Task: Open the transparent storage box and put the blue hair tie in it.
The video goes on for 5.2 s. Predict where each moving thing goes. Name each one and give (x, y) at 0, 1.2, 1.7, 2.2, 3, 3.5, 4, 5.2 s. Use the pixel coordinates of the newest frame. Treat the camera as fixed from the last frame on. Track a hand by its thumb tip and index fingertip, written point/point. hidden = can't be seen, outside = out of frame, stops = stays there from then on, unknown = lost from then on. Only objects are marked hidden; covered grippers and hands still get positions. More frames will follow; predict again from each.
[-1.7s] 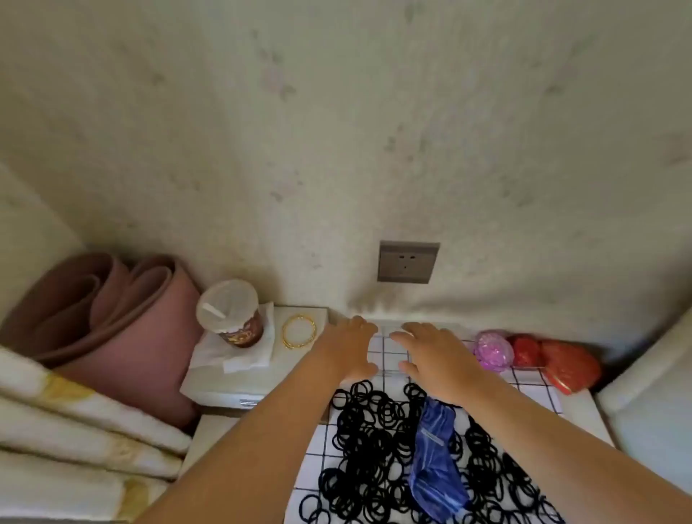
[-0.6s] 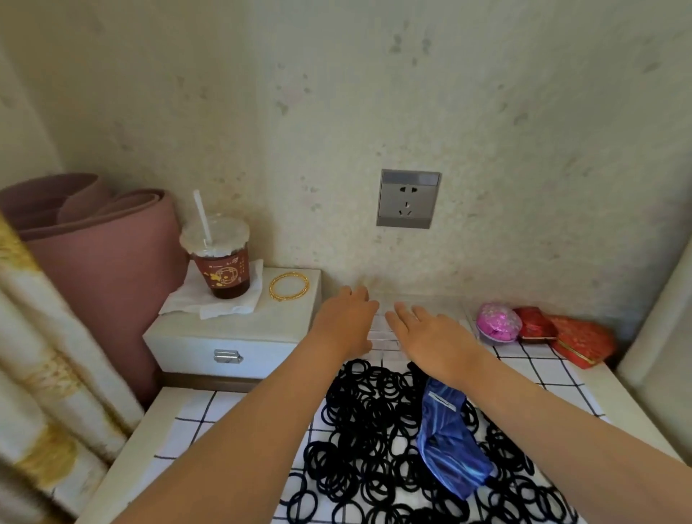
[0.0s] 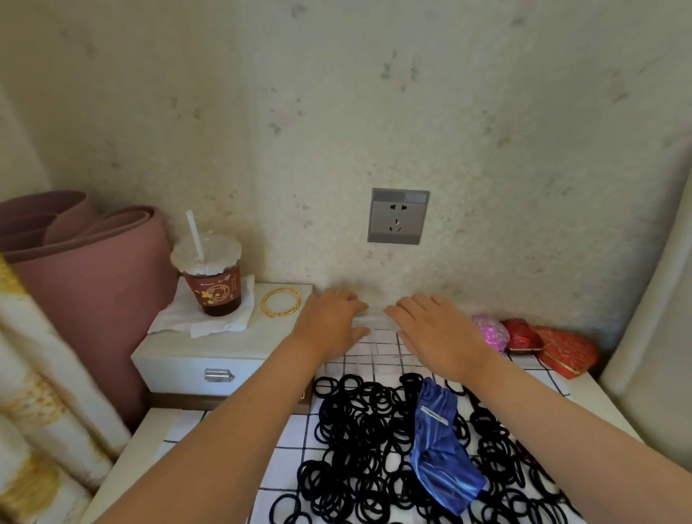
transparent storage box lid: (381, 316) (401, 309) stops
blue fabric hair tie: (443, 448) (443, 448) (441, 462) (442, 413) (406, 409) (352, 396) (374, 424) (363, 400)
left hand: (369, 324)/(366, 299) (375, 376)/(386, 328) (451, 460)/(417, 441) (452, 390)/(461, 390) (406, 364)/(409, 336) (314, 325)/(321, 329) (353, 418)/(364, 399) (358, 395)/(362, 394)
right hand: (406, 330)/(393, 311) (424, 381)/(422, 318) (474, 435)/(439, 420) (472, 408)/(463, 403) (416, 350)/(404, 351) (363, 422)/(360, 427) (366, 407)/(367, 379) (374, 392)/(378, 338)

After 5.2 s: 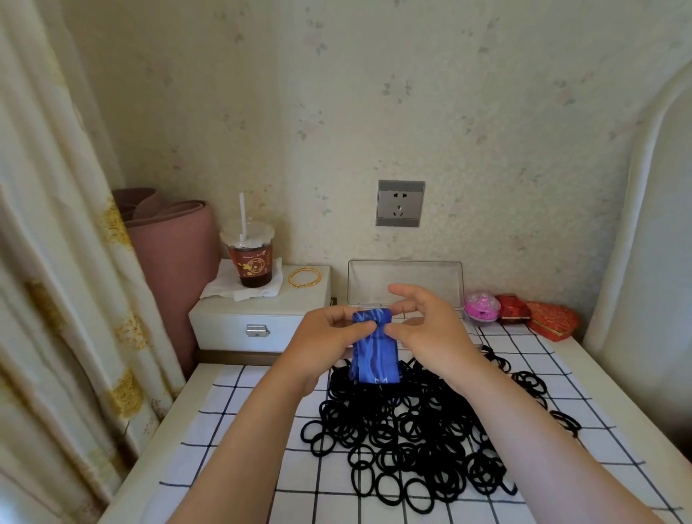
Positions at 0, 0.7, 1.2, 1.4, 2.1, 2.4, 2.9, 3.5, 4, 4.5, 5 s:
blue fabric hair tie: (375, 347) (377, 346) (375, 348) (373, 343) (375, 334) (366, 321) (390, 319) (356, 318) (357, 326) (352, 345) (352, 340)
left hand: (372, 323)/(375, 323) (366, 322)/(376, 316) (367, 329)/(374, 324) (366, 329)/(369, 306) (363, 321)/(376, 323) (359, 328)/(359, 300) (353, 332)/(350, 313) (356, 348)/(354, 328) (354, 351)/(355, 336) (349, 352)/(357, 341) (345, 348)/(347, 325)
right hand: (384, 325)/(386, 285) (381, 322)/(372, 314) (380, 320)/(370, 324) (381, 338)/(374, 307) (387, 328)/(376, 322) (376, 310)/(364, 316) (390, 315)/(383, 310) (355, 322)/(359, 318) (362, 313)/(361, 313) (354, 342)/(351, 345) (368, 328)/(349, 329)

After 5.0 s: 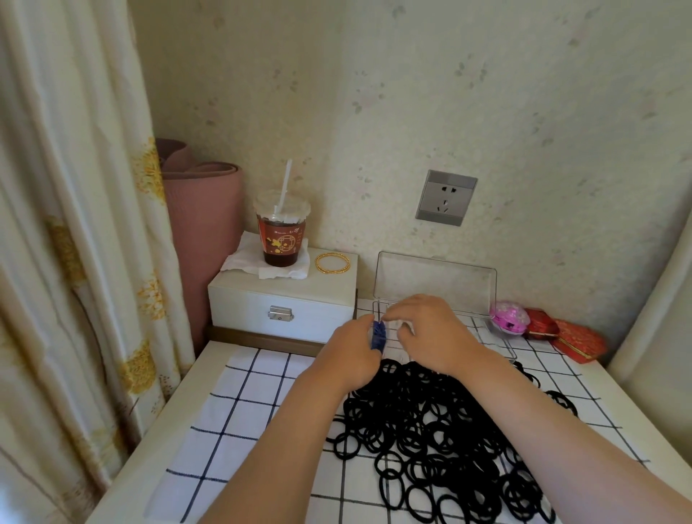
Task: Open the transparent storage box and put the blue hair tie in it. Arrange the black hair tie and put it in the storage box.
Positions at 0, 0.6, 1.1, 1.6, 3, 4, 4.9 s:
bunch of black hair ties: hidden (413, 396) (399, 388) (405, 372) (398, 372) (410, 353) (411, 365)
left hand: (376, 344)/(378, 320) (403, 431)/(409, 409) (392, 398)/(398, 374) (393, 360)/(398, 350) (383, 381)/(389, 358) (391, 350)/(387, 361) (410, 379)/(413, 366)
right hand: (403, 326)/(381, 325) (431, 399)/(402, 376) (407, 388)/(403, 381) (422, 374)/(413, 374) (400, 378)/(398, 369) (416, 350)/(407, 349) (414, 376)/(403, 366)

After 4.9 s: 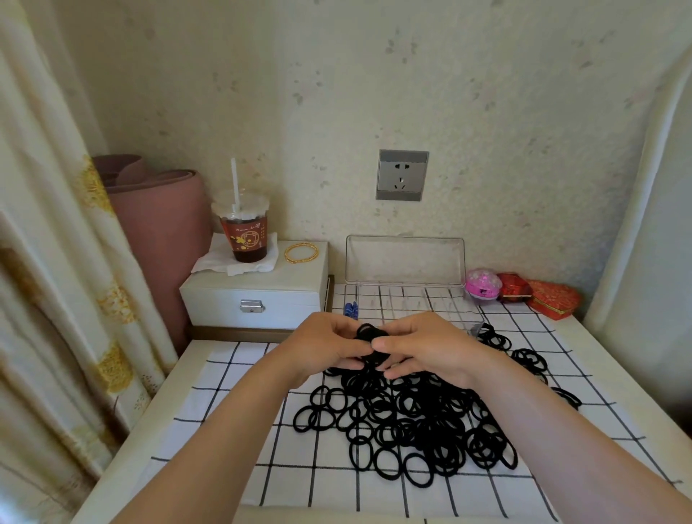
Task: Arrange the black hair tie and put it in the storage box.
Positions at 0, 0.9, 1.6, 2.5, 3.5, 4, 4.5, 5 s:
bunch of black hair ties: (371, 338) (365, 302) (362, 320) (367, 315) stops
bunch of black hair ties: hidden hidden hidden (388, 349) (349, 336) (336, 334) (369, 333) (381, 332)
left hand: (371, 351)/(375, 339) (364, 336)/(363, 308) (363, 336)/(359, 300) (364, 352)/(376, 352) (348, 337)/(355, 334) (337, 332)/(347, 326) (354, 327)/(362, 320) (369, 312)/(386, 324)
right hand: (373, 347)/(366, 340) (364, 300)/(372, 306) (368, 321)/(373, 333) (418, 380)/(400, 367) (373, 330)/(366, 322) (363, 383)/(353, 370) (379, 334)/(375, 337) (376, 325)/(376, 326)

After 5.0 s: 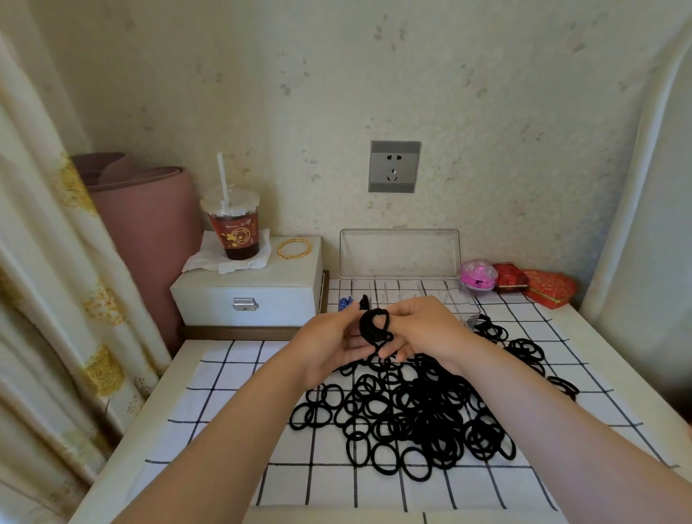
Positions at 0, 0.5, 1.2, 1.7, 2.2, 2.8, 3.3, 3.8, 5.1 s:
bunch of black hair ties: (375, 326) (366, 335) (370, 327) (384, 316) (378, 300) (377, 305) (375, 317) (380, 312) (380, 312)
left hand: (363, 307)/(380, 318) (365, 332)/(369, 321) (374, 332)/(372, 314) (365, 305)/(367, 300) (366, 334)/(359, 288) (374, 334)/(366, 292) (365, 324)/(365, 294) (404, 358)/(408, 350) (379, 319)/(380, 327)
right hand: (371, 320)/(371, 321) (390, 316)/(381, 322) (368, 321)/(369, 323) (380, 313)/(384, 311) (381, 298)/(387, 302) (380, 293)/(375, 288) (381, 318)/(373, 323) (430, 338)/(412, 343) (417, 329)/(401, 322)

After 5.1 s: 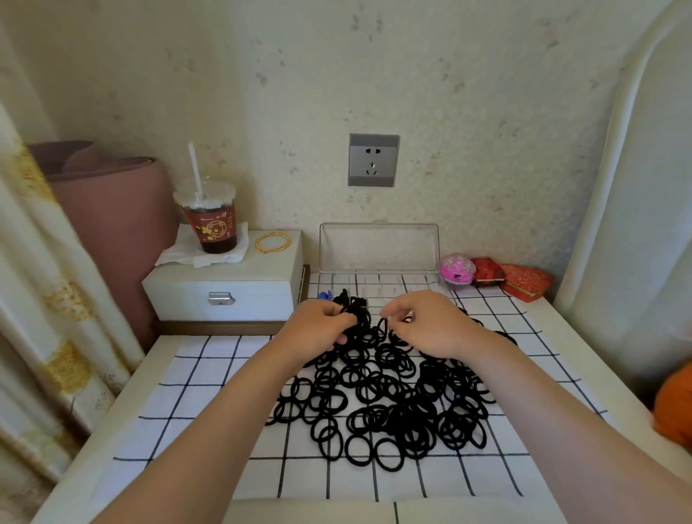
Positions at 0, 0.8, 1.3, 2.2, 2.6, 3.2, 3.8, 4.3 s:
bunch of black hair ties: (357, 322) (344, 326) (370, 318) (364, 324) (368, 332) (345, 331) (359, 330) (365, 330)
left hand: (355, 313)/(356, 321) (345, 318)/(340, 330) (362, 310)/(375, 317) (370, 312)/(371, 321) (373, 312)/(373, 323) (345, 320)/(334, 314) (360, 325)/(358, 327) (362, 327)/(365, 327)
right hand: (393, 322)/(377, 315) (383, 337)/(384, 337) (373, 319)/(371, 317) (364, 315)/(368, 316) (369, 317)/(374, 320) (391, 383)/(364, 367) (374, 321)/(372, 324) (366, 323)/(365, 323)

